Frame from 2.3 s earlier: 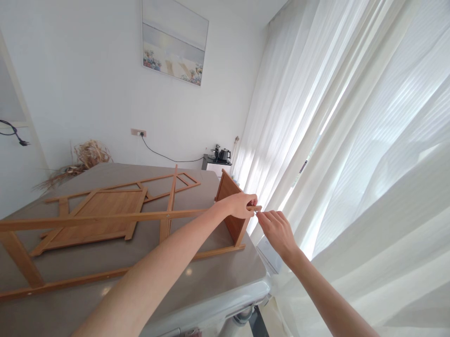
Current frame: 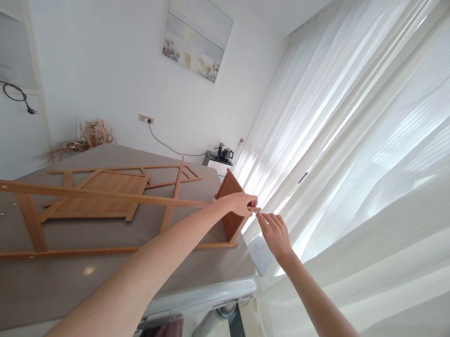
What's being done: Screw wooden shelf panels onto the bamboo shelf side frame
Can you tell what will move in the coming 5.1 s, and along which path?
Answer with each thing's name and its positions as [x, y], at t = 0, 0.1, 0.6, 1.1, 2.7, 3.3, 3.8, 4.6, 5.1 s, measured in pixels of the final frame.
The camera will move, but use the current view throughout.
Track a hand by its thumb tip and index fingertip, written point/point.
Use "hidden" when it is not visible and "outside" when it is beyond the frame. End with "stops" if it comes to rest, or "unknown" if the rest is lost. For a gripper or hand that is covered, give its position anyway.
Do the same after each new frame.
small metal hex key: [257, 213] [257, 211] [257, 211] [255, 213] [255, 214] [243, 239] hidden hidden hidden
left hand: [251, 214]/[254, 208] [251, 214]/[254, 208] [251, 213]/[254, 208] [251, 213]/[254, 208] [252, 212]/[254, 208] [250, 212]/[253, 208] [243, 244]/[241, 245] [221, 243]/[223, 243] [223, 244]/[224, 242]
right hand: [266, 220]/[256, 214] [268, 220]/[256, 213] [268, 219]/[257, 214] [261, 218]/[257, 218] [259, 217]/[256, 217] [249, 240]/[245, 240] [234, 243]/[233, 243] [232, 242]/[233, 242] [229, 245]/[234, 243]

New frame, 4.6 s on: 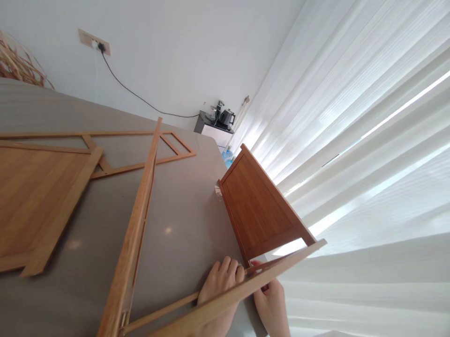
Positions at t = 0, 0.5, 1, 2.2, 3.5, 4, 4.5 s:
bamboo side frame with attached shelf panels: [127, 271] [122, 249] [119, 238] [116, 283] [158, 254] hidden hidden
left hand: [237, 278]/[239, 274] [241, 278]/[240, 270] [241, 278]/[241, 265] [241, 279]/[244, 260] unknown

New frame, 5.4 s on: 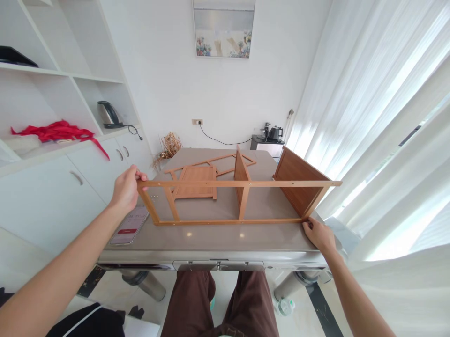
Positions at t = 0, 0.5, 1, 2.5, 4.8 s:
bamboo side frame with attached shelf panels: [243, 198] [239, 199] [231, 197] [229, 204] [226, 205]
left hand: [138, 166]/[139, 175] [130, 162]/[128, 174] [245, 209]/[238, 206] [295, 218]/[296, 217] [297, 220]/[302, 216]
right hand: [306, 223]/[307, 226] [303, 223]/[302, 226] [306, 225]/[304, 214] [306, 224]/[305, 228] unknown

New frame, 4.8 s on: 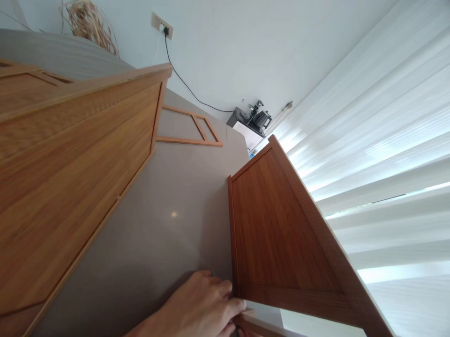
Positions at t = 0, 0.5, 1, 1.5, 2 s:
bamboo side frame with attached shelf panels: [63, 234] [57, 238] [46, 272] outside [34, 256]
left hand: [232, 327]/[246, 312] [232, 327]/[246, 315] [233, 329]/[240, 323] [234, 336]/[239, 298] outside/[241, 298]

